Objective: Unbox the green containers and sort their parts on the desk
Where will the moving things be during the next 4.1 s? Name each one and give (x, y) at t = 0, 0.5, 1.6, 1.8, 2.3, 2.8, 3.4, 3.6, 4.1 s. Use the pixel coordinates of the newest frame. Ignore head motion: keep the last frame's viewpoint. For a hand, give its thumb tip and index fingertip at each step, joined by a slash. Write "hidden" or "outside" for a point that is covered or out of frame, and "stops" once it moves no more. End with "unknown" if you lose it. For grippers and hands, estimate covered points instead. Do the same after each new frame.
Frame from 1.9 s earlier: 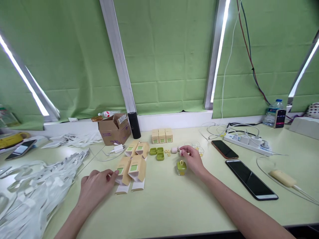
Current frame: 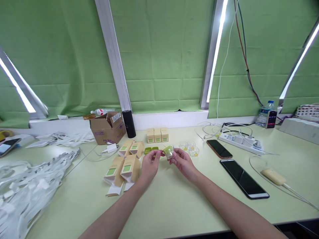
green plastic container shell: (167, 151) (166, 154) (169, 158) (167, 157) (166, 157) (156, 153) stops
clear plastic cover: (170, 155) (170, 155) (172, 156) (171, 156) (170, 155) (173, 149) (190, 149) (190, 150) (189, 152)
small pale yellow ring handle: (162, 153) (161, 152) (166, 160) (164, 159) hidden hidden hidden hidden hidden
left hand: (161, 151)/(163, 154) (163, 154)/(161, 154) (163, 161)/(167, 164) (163, 159)/(165, 162) (161, 157)/(162, 159) (154, 148)/(151, 151) (156, 149)/(153, 152) stops
right hand: (173, 153)/(171, 152) (169, 160)/(169, 150) (174, 162)/(172, 147) (171, 163)/(169, 150) (169, 163)/(169, 148) (175, 153)/(177, 146) (189, 147)/(187, 148) (190, 151)/(188, 153) (191, 153)/(189, 156)

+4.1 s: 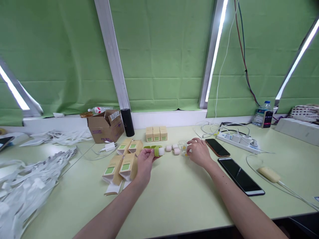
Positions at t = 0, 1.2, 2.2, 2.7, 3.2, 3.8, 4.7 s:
green plastic container shell: (157, 152) (157, 152) (159, 153) (164, 158) (171, 154) (167, 155) (163, 153)
white rounded insert: (161, 151) (162, 151) (162, 152) (166, 157) (169, 153) (164, 157) (167, 153)
left hand: (156, 148)/(153, 151) (156, 148)/(153, 151) (159, 152)/(156, 152) (169, 158)/(166, 156) (167, 159)/(163, 148) (167, 160)/(165, 150) (166, 157)/(164, 149)
right hand: (190, 152)/(188, 155) (195, 151)/(192, 151) (173, 156)/(172, 146) (168, 162)/(167, 151) (171, 158)/(172, 150) (168, 158)/(170, 147) (171, 155)/(168, 147)

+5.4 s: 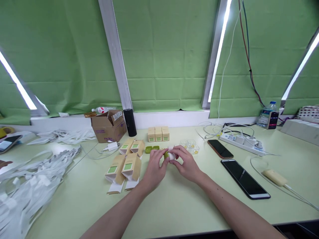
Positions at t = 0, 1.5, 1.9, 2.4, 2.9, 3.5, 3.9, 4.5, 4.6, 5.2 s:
green plastic container shell: (166, 155) (166, 155) (166, 155) (166, 155) (169, 155) (165, 152) (162, 149) (160, 148) stops
white rounded insert: (171, 156) (171, 157) (170, 156) (170, 156) (175, 150) (181, 145) (181, 145) (176, 148) (174, 149) (171, 153)
left hand: (169, 157)/(170, 150) (167, 157)/(169, 151) (166, 156)/(170, 152) (166, 156)/(169, 151) (169, 159)/(169, 150) (164, 155)/(163, 147) (162, 152)/(158, 145) stops
right hand: (171, 160)/(168, 153) (171, 161)/(167, 153) (171, 160)/(166, 152) (172, 158)/(167, 151) (177, 151)/(174, 148) (184, 143)/(180, 145) (179, 148)/(180, 140) (177, 152)/(176, 145) (178, 153)/(174, 147) (177, 154)/(171, 152)

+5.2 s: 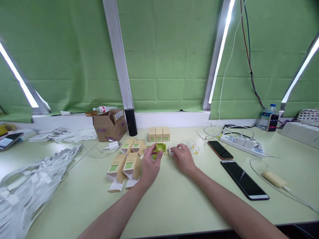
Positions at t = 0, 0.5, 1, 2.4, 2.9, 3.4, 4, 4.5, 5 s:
green plastic container shell: (160, 147) (161, 148) (162, 149) (170, 155) (171, 154) (171, 155) (171, 157) (171, 158) (170, 155)
small pale yellow ring handle: hidden (160, 149) (161, 150) (170, 156) (166, 154) (166, 155) (166, 158) (167, 159) (165, 153)
left hand: (161, 151)/(157, 144) (162, 152)/(158, 144) (162, 154)/(158, 144) (166, 153)/(172, 162) (167, 157)/(166, 152) (166, 156)/(167, 154) (166, 157)/(167, 159) (167, 159)/(167, 160) (168, 156)/(165, 148)
right hand: (178, 154)/(171, 153) (178, 156)/(171, 153) (180, 156)/(173, 151) (172, 161)/(169, 149) (172, 159)/(170, 148) (172, 161)/(170, 150) (172, 162)/(170, 152) (172, 163)/(169, 152) (172, 160)/(168, 151)

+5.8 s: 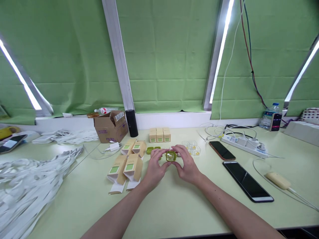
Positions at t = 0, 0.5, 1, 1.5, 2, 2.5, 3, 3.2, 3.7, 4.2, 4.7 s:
green plastic container shell: (171, 156) (170, 158) (171, 159) (171, 159) (172, 157) (172, 157) (171, 157) (171, 156) (164, 151) (156, 145) (153, 145)
left hand: (169, 161)/(170, 151) (169, 162)/(170, 153) (169, 163)/(172, 154) (169, 162)/(171, 153) (169, 161)/(171, 153) (169, 161)/(171, 153) (168, 161)/(170, 152) (168, 161)/(170, 152) (162, 156)/(161, 147) (156, 146)/(155, 149) (151, 146)/(153, 149)
right hand: (175, 161)/(171, 148) (176, 158)/(170, 157) (175, 158)/(170, 159) (176, 156)/(173, 160) (176, 157)/(173, 161) (177, 159)/(173, 162) (177, 159)/(173, 162) (177, 159)/(172, 161) (179, 157)/(174, 159) (179, 155)/(175, 159) (176, 155)/(174, 158)

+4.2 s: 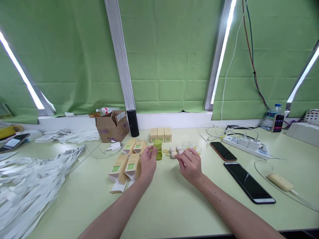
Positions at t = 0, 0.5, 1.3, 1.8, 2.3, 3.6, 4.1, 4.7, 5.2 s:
green plastic container shell: (158, 145) (154, 145) (152, 144) (151, 143) (151, 145) (152, 156) stops
small pale yellow ring handle: (175, 157) (173, 157) (169, 156) stops
left hand: (158, 146)/(156, 149) (152, 146)/(154, 149) (151, 147)/(150, 150) (151, 145)/(150, 149) (147, 148)/(150, 153) (145, 158)/(148, 159) (146, 157)/(148, 160) (145, 157)/(148, 159) (163, 162)/(161, 168)
right hand: (180, 156)/(176, 159) (177, 155)/(175, 159) (166, 155)/(164, 157) (172, 165)/(170, 167) (172, 166)/(170, 168) (164, 172)/(158, 167) (163, 172)/(157, 165) (165, 171)/(160, 173) (173, 161)/(169, 163)

